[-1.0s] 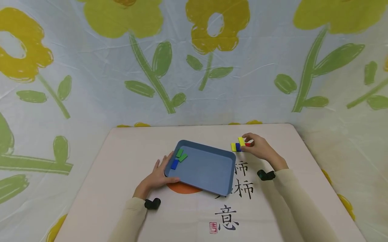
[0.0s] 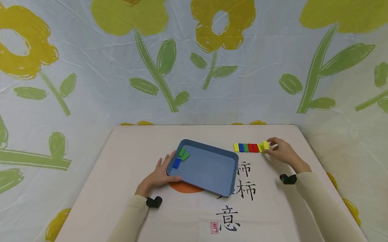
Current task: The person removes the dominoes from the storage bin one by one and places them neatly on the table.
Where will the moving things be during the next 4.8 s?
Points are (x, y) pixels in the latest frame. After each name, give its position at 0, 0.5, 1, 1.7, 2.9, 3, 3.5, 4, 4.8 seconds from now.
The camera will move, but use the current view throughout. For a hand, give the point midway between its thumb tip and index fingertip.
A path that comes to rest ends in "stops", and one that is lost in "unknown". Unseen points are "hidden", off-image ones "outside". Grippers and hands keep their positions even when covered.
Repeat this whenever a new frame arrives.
right hand: (267, 147) (271, 149) (271, 149) (270, 149) (224, 143) (218, 146) (199, 154) (190, 160) (186, 158)

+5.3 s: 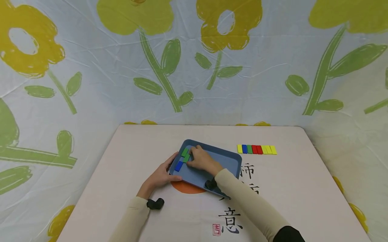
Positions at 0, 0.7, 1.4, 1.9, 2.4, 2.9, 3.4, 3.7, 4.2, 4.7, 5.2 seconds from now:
green domino: (187, 157) (190, 158) (215, 147) (250, 143) (272, 145) (278, 148) stops
right hand: (188, 159) (189, 159) (215, 147) (251, 143) (273, 147) (280, 148) (280, 150) (280, 149) (269, 142) (236, 140) (207, 147)

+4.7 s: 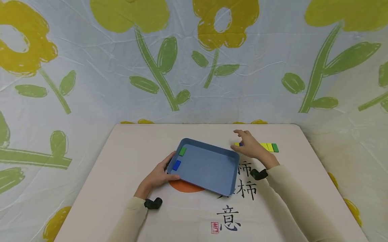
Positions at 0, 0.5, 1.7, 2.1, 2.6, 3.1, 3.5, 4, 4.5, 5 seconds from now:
green domino: (182, 151) (182, 151) (184, 151) (185, 150) (186, 151) (204, 147) (225, 141) (249, 138) (273, 143) (281, 145)
right hand: (234, 139) (204, 146) (185, 153) (184, 152) (186, 152) (204, 148) (225, 142) (249, 139) (273, 144) (282, 147)

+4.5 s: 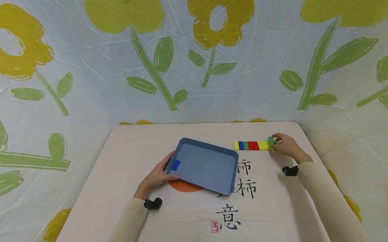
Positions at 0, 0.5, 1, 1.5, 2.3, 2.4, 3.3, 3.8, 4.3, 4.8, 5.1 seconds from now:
green domino: (271, 141) (279, 143) stops
blue domino: (176, 165) (176, 165) (176, 165) (176, 165) (176, 165) (176, 165) (176, 165) (175, 164) (175, 164) (180, 158) (181, 158)
right hand: (272, 142) (281, 145) (281, 146) (275, 138) (220, 139) (213, 142) (182, 168) (179, 166) (179, 167) (182, 159) (182, 158)

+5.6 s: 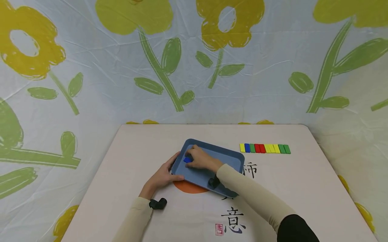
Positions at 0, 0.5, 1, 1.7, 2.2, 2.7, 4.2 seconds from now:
blue domino: (188, 160) (189, 161) (199, 155) (242, 141) (273, 144) (289, 147) (293, 149)
right hand: (185, 161) (187, 163) (199, 158) (241, 143) (274, 146) (289, 149) (298, 151)

